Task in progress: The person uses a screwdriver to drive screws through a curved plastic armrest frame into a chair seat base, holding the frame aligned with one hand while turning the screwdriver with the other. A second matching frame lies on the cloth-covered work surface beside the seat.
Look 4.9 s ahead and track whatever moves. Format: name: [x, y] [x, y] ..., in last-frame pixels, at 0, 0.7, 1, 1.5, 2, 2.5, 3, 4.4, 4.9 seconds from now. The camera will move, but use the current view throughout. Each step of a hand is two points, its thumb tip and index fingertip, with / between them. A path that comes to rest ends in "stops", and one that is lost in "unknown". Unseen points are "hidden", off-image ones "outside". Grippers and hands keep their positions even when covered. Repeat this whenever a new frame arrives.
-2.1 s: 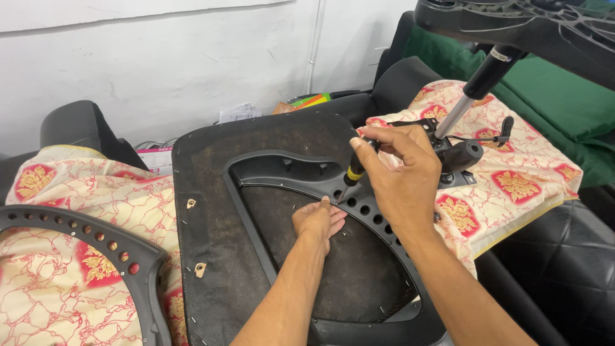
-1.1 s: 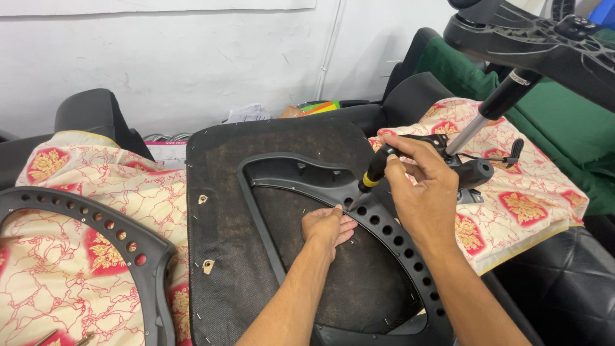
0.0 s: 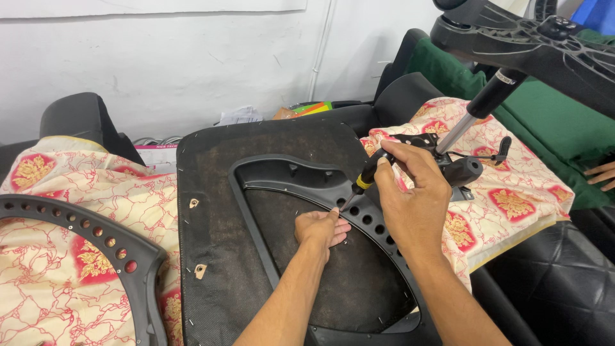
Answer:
right hand: [381, 162]/[384, 142] [379, 156]/[391, 137] [372, 161]/[381, 144] [374, 157]/[383, 140] [366, 159]/[377, 146] [368, 158]/[375, 144] [366, 157]/[373, 136] [369, 158]/[376, 137] [371, 157]/[377, 138]

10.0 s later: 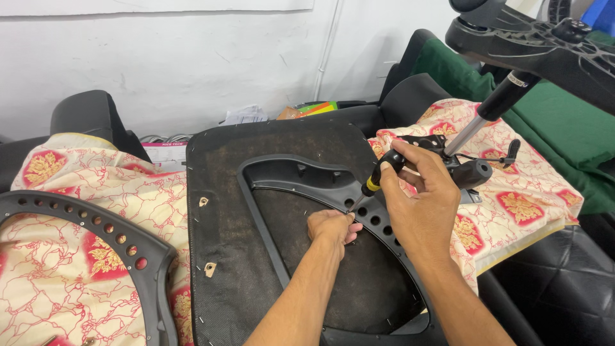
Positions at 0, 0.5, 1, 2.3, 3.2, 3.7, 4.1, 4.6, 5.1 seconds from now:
black and yellow screwdriver: [375, 181] [373, 179] [375, 178] [385, 173] [400, 181] [394, 193] [379, 190] [313, 156] [305, 154]
curved black plastic armrest frame: [340, 194] [338, 193] [338, 193] [340, 192] [341, 196] [342, 194] [330, 204] [320, 195] [316, 195]
left hand: [351, 216]/[346, 216] [351, 215]/[344, 218] [354, 214]/[346, 217] [354, 215]/[347, 215] [336, 211]/[328, 216] [306, 186]/[305, 195] [260, 223]/[229, 204] [269, 195]/[262, 190] [277, 197]/[281, 194]
right hand: [386, 165]/[392, 140] [385, 162]/[392, 139] [387, 162]/[393, 140] [398, 157]/[416, 128] [416, 166]/[433, 141] [407, 181]/[420, 157] [390, 174]/[402, 148] [317, 134]/[327, 108] [306, 133]/[317, 109]

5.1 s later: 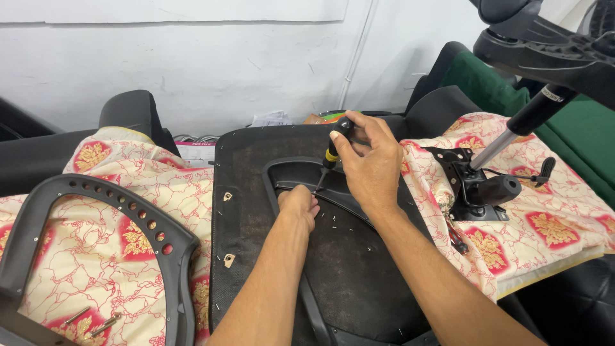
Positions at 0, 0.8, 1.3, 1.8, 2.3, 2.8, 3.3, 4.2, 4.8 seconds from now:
black and yellow screwdriver: [332, 154] [316, 148] [308, 148] [304, 147] [309, 148] [325, 149] [318, 150] [307, 152] [307, 152]
curved black plastic armrest frame: [343, 194] [344, 189] [340, 187] [354, 194] [355, 191] [357, 195] [348, 192] [335, 191] [337, 190]
left hand: [305, 194]/[309, 191] [309, 193]/[316, 191] [317, 197]/[310, 190] [317, 198]/[309, 187] [317, 199]/[308, 188] [323, 196]/[325, 194] [320, 186]/[323, 189] [313, 178]/[315, 184] [318, 188]/[322, 186]
right hand: [334, 134]/[346, 112] [315, 128]/[324, 107] [301, 131]/[311, 111] [298, 125]/[297, 109] [309, 126]/[306, 110] [336, 122]/[332, 107] [322, 127]/[324, 114] [301, 130]/[317, 117] [307, 128]/[313, 110]

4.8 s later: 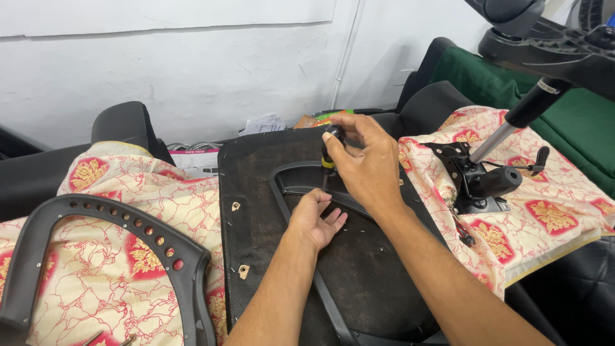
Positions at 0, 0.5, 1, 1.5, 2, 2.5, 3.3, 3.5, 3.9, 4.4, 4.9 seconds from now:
black and yellow screwdriver: [328, 161] [330, 158] [342, 157] [329, 150] [332, 154] [332, 153] [334, 155] [331, 157] [335, 155] [342, 155] [333, 155]
curved black plastic armrest frame: [346, 197] [354, 197] [360, 198] [363, 200] [359, 199] [360, 200] [360, 198] [358, 198] [359, 198] [363, 201] [358, 197]
left hand: [328, 196]/[329, 193] [324, 196]/[325, 200] [322, 198]/[325, 200] [322, 201]/[325, 199] [324, 200]/[330, 199] [326, 202]/[330, 200] [326, 208]/[332, 205] [324, 207]/[329, 201] [323, 205]/[321, 196] [310, 182]/[317, 170] [321, 197]/[320, 188]
right hand: [327, 136]/[332, 118] [333, 137]/[330, 117] [345, 133]/[352, 116] [330, 123]/[325, 98] [327, 126]/[334, 111] [336, 125]/[339, 105] [336, 126]/[341, 101] [328, 137]/[336, 116] [338, 127]/[343, 109] [350, 124]/[351, 106] [335, 131]/[344, 112]

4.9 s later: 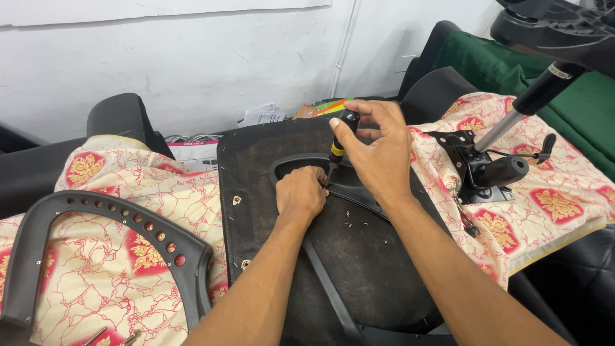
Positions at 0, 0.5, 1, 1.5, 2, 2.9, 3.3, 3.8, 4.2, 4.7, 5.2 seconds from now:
black and yellow screwdriver: [337, 149] [341, 148] [345, 147] [346, 147] [345, 148] [349, 148] [354, 151] [356, 154] [366, 152] [368, 158] [366, 158]
left hand: [324, 192]/[323, 183] [325, 192]/[322, 185] [324, 193]/[319, 185] [325, 192]/[323, 186] [326, 192]/[323, 186] [325, 191]/[324, 185] [324, 193]/[324, 186] [326, 192]/[324, 188] [324, 193]/[325, 189] [325, 192]/[320, 190] [334, 198]/[328, 199]
right hand: [339, 124]/[349, 104] [351, 120]/[357, 97] [349, 124]/[358, 105] [356, 120]/[367, 96] [347, 125]/[358, 104] [362, 123]/[365, 100] [365, 124]/[369, 104] [357, 135]/[356, 102] [369, 131]/[370, 100] [370, 139]/[372, 109] [364, 136]/[371, 106]

